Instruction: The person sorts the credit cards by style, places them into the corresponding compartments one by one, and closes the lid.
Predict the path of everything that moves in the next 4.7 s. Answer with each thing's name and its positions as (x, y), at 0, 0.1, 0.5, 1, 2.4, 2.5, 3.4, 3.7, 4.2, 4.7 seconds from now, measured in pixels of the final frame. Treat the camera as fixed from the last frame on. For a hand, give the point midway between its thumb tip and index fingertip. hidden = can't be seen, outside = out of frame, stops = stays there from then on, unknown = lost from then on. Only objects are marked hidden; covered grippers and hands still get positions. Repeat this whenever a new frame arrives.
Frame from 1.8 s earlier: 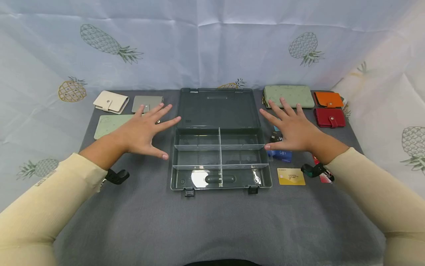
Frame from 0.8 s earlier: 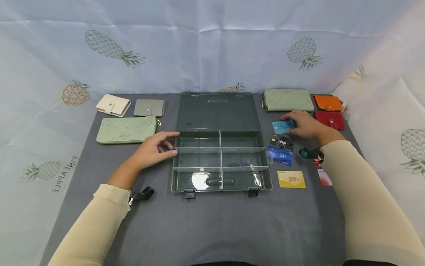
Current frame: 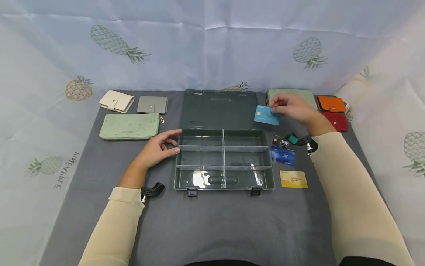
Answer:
light blue VIP card: (267, 115) (251, 117) (205, 132) (201, 142) stops
black VIP card: (282, 142) (282, 142) (282, 142) (282, 142) (285, 141) (286, 141) (276, 132) (258, 135) (245, 142) (243, 143)
right hand: (270, 108) (255, 110) (207, 125) (202, 136) (286, 142) (286, 142) (277, 126) (260, 129) (245, 138) (246, 140)

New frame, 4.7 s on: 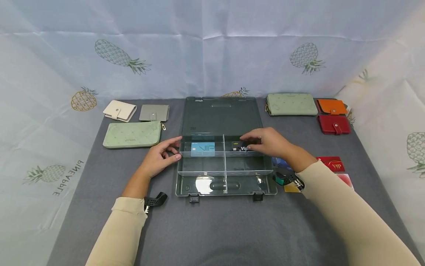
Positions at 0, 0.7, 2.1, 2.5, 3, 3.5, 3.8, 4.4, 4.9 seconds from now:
dark blue VIP card: (280, 162) (285, 161) (291, 157) (285, 147) (245, 148) (207, 158) (205, 163) (202, 166) (203, 166)
right hand: (246, 144) (284, 155) (293, 154) (288, 144) (247, 144) (208, 153) (203, 161) (203, 165) (241, 159)

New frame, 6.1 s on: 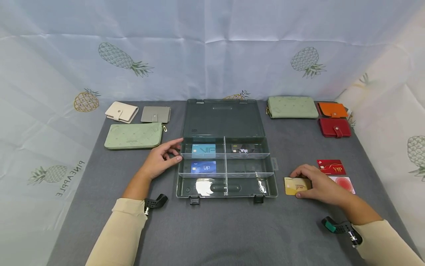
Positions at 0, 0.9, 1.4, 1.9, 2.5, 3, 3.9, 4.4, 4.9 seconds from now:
gold card: (297, 186) (285, 163) (248, 162) (244, 167) (245, 170) stops
red VIP card: (331, 167) (331, 167) (331, 167) (331, 167) (331, 167) (330, 165) (330, 164) (324, 161) (291, 154)
right hand: (295, 189) (287, 157) (253, 154) (245, 165) (251, 166) (299, 160) (333, 165) (330, 154) (295, 147)

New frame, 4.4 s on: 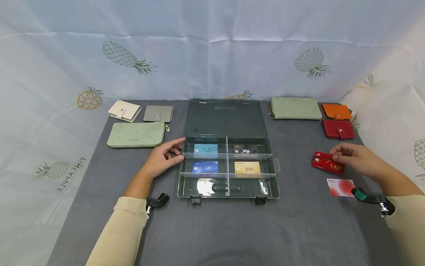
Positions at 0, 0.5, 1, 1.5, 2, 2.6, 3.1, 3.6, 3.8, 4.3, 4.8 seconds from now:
red VIP card: (328, 163) (294, 156) (240, 173) (209, 184) (206, 189) stops
pink and white card with red circles: (341, 188) (341, 188) (341, 188) (341, 188) (341, 188) (341, 188) (341, 188) (341, 188) (342, 190) (346, 189) (326, 180)
right hand: (334, 156) (298, 148) (244, 165) (212, 178) (206, 186) (217, 185) (282, 179) (338, 184) (341, 189) (343, 187) (330, 172)

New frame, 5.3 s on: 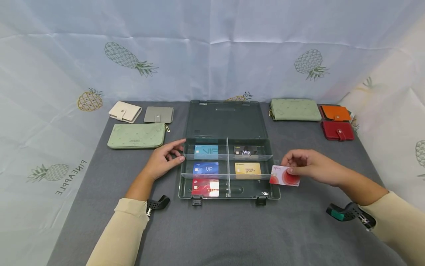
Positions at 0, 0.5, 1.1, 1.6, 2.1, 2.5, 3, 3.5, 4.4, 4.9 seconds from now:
pink and white card with red circles: (285, 176) (254, 185) (251, 191) (250, 184) stops
translucent gray organizer box lid: (226, 119) (226, 119) (226, 119) (226, 119) (226, 119) (226, 119) (229, 104) (231, 142) (230, 146) (230, 146)
left hand: (183, 150) (183, 150) (183, 150) (183, 150) (186, 128) (190, 128) (188, 123) (179, 140) (188, 163) (197, 176)
right hand: (287, 171) (257, 180) (253, 190) (266, 171) (269, 130) (266, 131) (269, 125) (283, 140) (248, 159) (205, 175)

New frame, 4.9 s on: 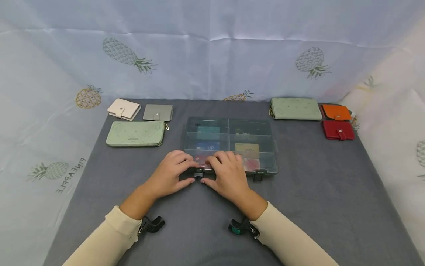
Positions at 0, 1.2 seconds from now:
left hand: (196, 175) (255, 180)
right hand: (204, 173) (259, 177)

